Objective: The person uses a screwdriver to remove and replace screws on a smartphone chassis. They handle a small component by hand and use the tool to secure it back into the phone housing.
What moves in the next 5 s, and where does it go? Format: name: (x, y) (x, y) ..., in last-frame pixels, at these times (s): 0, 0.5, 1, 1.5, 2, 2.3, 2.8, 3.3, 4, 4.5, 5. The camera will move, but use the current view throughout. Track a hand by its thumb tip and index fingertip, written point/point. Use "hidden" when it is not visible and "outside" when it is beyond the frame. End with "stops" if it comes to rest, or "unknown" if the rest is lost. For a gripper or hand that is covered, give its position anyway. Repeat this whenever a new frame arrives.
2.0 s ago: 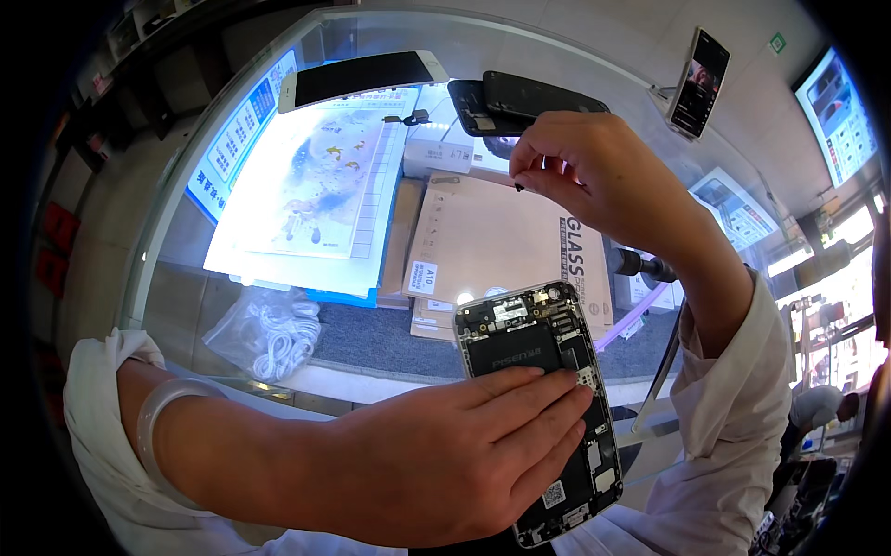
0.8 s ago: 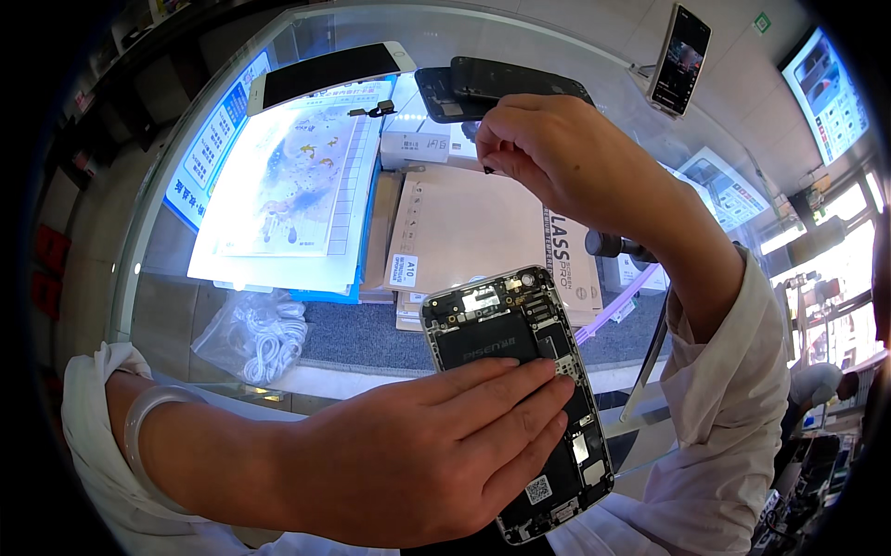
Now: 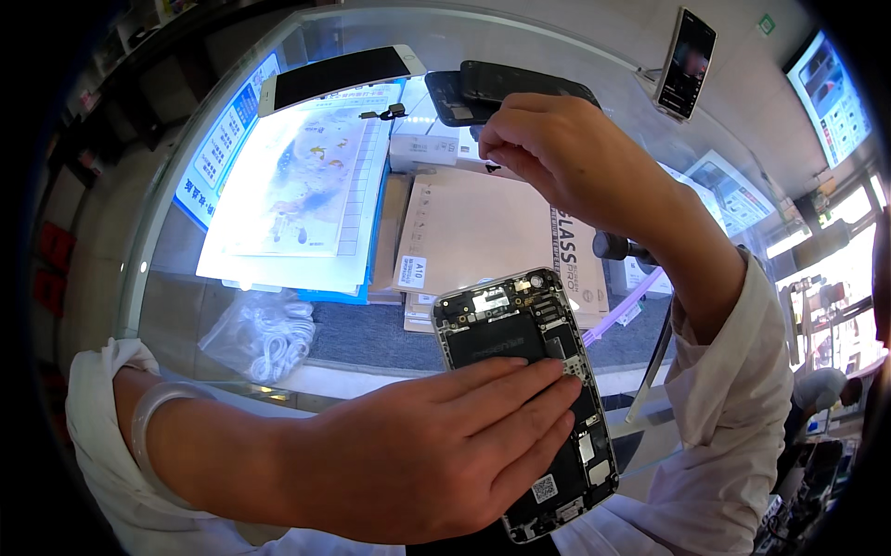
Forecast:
right hand: (493, 154)/(491, 144) (506, 163)/(501, 152) (500, 162)/(496, 152) (498, 159)/(497, 150) (504, 164)/(504, 151) (537, 278)/(540, 266) (541, 283)/(542, 269) (547, 280)/(542, 262) (604, 276)/(600, 260) (563, 305)/(542, 277) (602, 283)/(574, 265)

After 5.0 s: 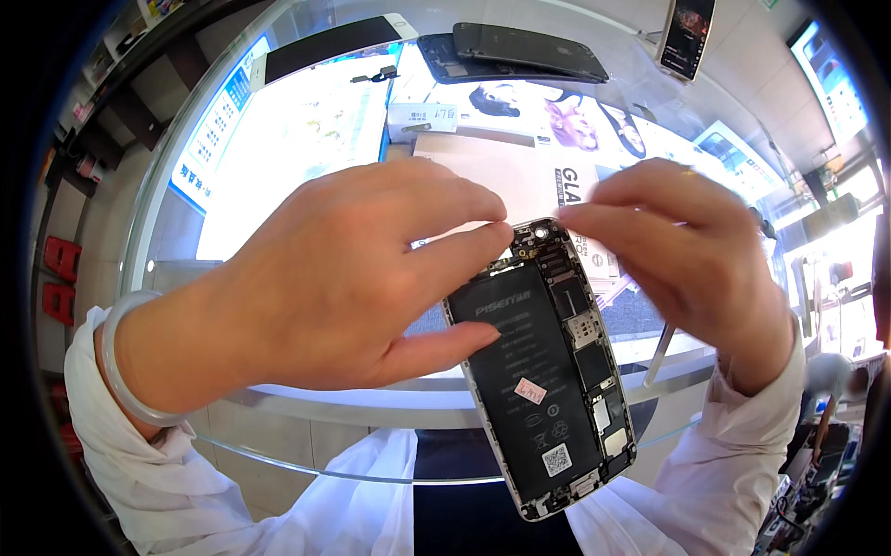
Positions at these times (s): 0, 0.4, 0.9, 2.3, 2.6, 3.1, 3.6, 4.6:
gray precision screwdriver: (650, 205) (650, 205) (649, 205) (692, 135) (631, 135) (614, 146) (613, 149) (624, 157)
left hand: (459, 328)/(498, 234) (454, 325)/(508, 233) (455, 329)/(507, 235) (457, 324)/(502, 243) (454, 327)/(486, 255) (454, 334)/(491, 253) unknown
right hand: (612, 239)/(582, 217) (751, 190)/(741, 176) (660, 235)/(649, 208) (718, 162)/(767, 40) (632, 171)/(722, 45) (607, 189)/(712, 56) (602, 194)/(713, 52) (613, 198)/(720, 53)

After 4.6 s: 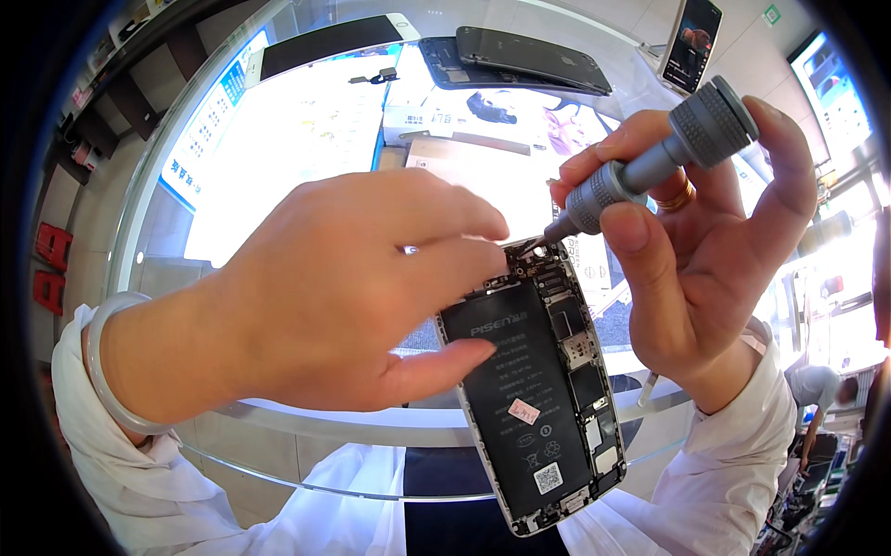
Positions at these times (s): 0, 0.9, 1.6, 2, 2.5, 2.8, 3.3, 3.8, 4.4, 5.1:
gray precision screwdriver: (633, 179) (620, 177) (624, 177) (633, 174) (629, 179) (626, 182) (633, 180) (637, 179) (626, 182) (652, 183)
left hand: (449, 331)/(487, 259) (491, 254)/(505, 242) (488, 251)/(499, 236) (484, 267)/(499, 238) (491, 249)/(494, 245) (487, 249)/(492, 244) (490, 246)/(494, 246) (494, 244)/(481, 240) (504, 247)/(495, 226) (502, 246)/(487, 230)
right hand: (617, 220)/(738, 79) (615, 219)/(741, 90) (622, 215)/(758, 85) (633, 210)/(775, 71) (621, 213)/(794, 78) (604, 216)/(763, 61) (640, 230)/(790, 93) (637, 212)/(788, 52) (644, 228)/(792, 62) (654, 217)/(810, 68)

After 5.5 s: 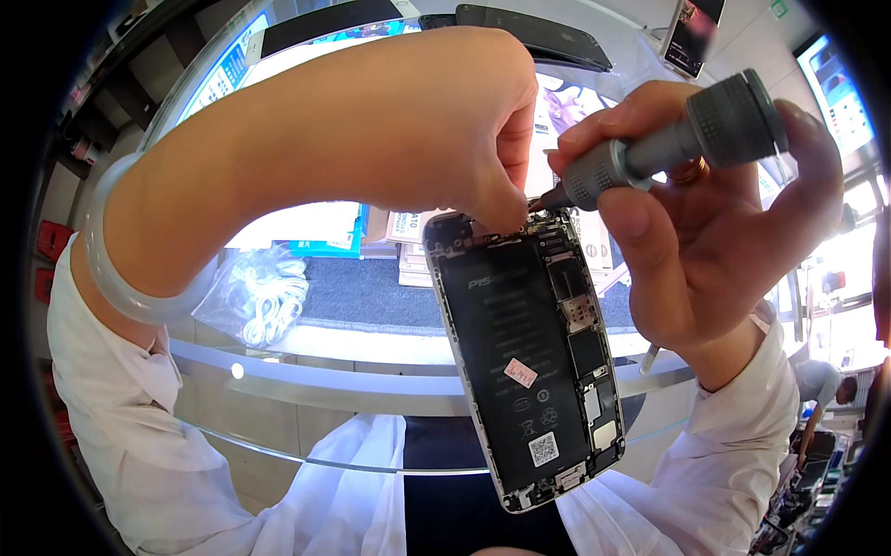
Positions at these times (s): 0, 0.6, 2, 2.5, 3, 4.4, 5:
gray precision screwdriver: (635, 160) (622, 176) (625, 177) (619, 156) (607, 113) (626, 145) (632, 147)
left hand: (495, 219)/(476, 197) (506, 221)/(475, 195) (506, 228)/(476, 190) (491, 224)/(480, 192) (489, 202)/(482, 188) (501, 208)/(488, 199) (499, 215)/(497, 201)
right hand: (624, 205)/(771, 76) (599, 207)/(756, 84) (606, 201)/(772, 95) (604, 183)/(753, 51) (597, 150)/(704, 34) (592, 199)/(759, 88) (575, 182)/(744, 9)

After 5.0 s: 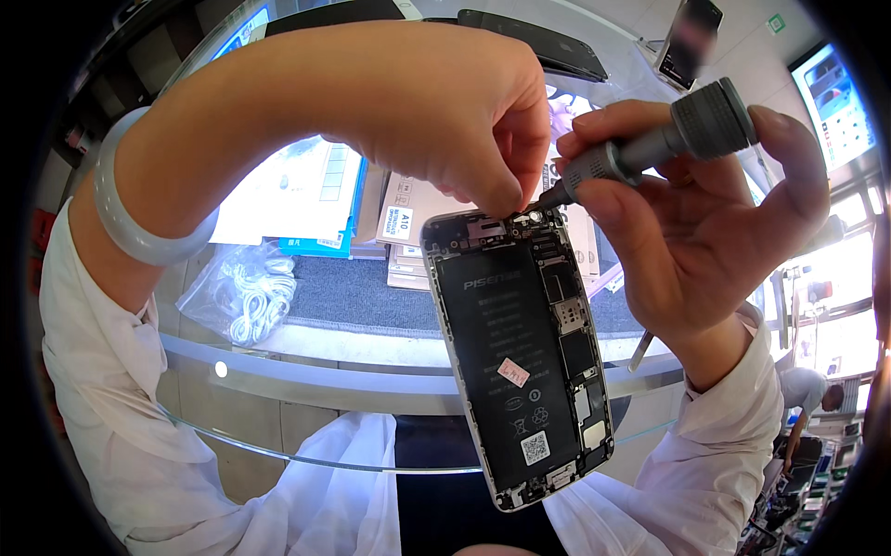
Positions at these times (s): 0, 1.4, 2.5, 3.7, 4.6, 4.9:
gray precision screwdriver: (633, 156) (621, 156) (620, 178) (621, 171) (606, 142) (600, 130)
left hand: (497, 217)/(494, 203) (486, 214)/(491, 210) (485, 208)/(481, 206) (507, 208)/(497, 197) (518, 203)/(507, 190) (518, 202)/(509, 191)
right hand: (575, 187)/(747, 33) (601, 199)/(771, 109) (573, 223)/(789, 149) (567, 220)/(783, 158) (560, 204)/(729, 69) (561, 204)/(701, 48)

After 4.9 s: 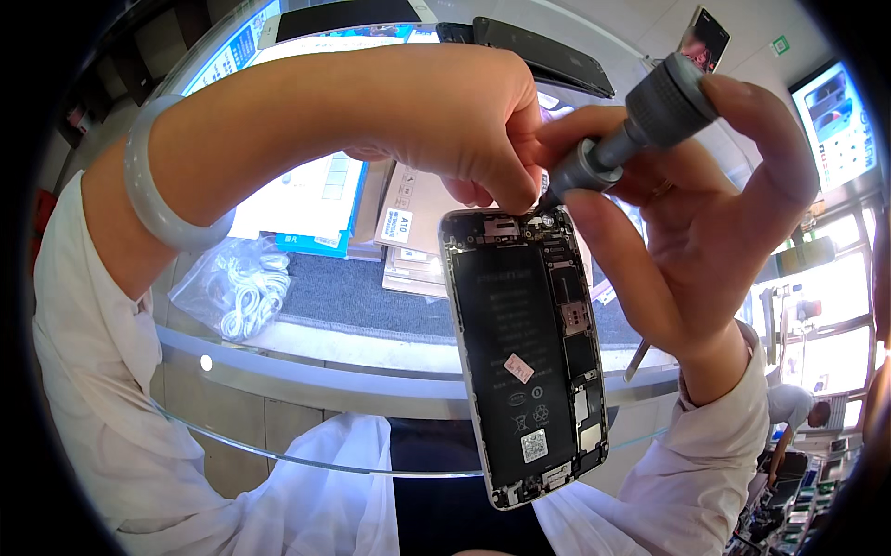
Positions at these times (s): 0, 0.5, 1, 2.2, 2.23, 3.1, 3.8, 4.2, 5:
open smartphone chassis with battery: (523, 349) (521, 350) (520, 350) (517, 350) (518, 351) (511, 351) stops
gray precision screwdriver: (614, 149) (617, 147) (623, 164) (634, 155) (636, 160) (680, 172) (648, 176) (679, 167) (618, 205)
left hand: (524, 212)/(515, 200) (527, 211)/(510, 207) (521, 207)/(508, 203) (527, 216)/(495, 202) (525, 217)/(496, 203) (522, 205)/(499, 203) (517, 200)/(494, 189) outside (365, 87)/(364, 79)
right hand: (568, 216)/(718, 80) (586, 212)/(716, 82) (571, 216)/(730, 73) (600, 195)/(727, 71) (594, 200)/(724, 71) (663, 172)/(681, 91) (635, 181)/(674, 96) (664, 170)/(724, 115) (605, 215)/(601, 184)

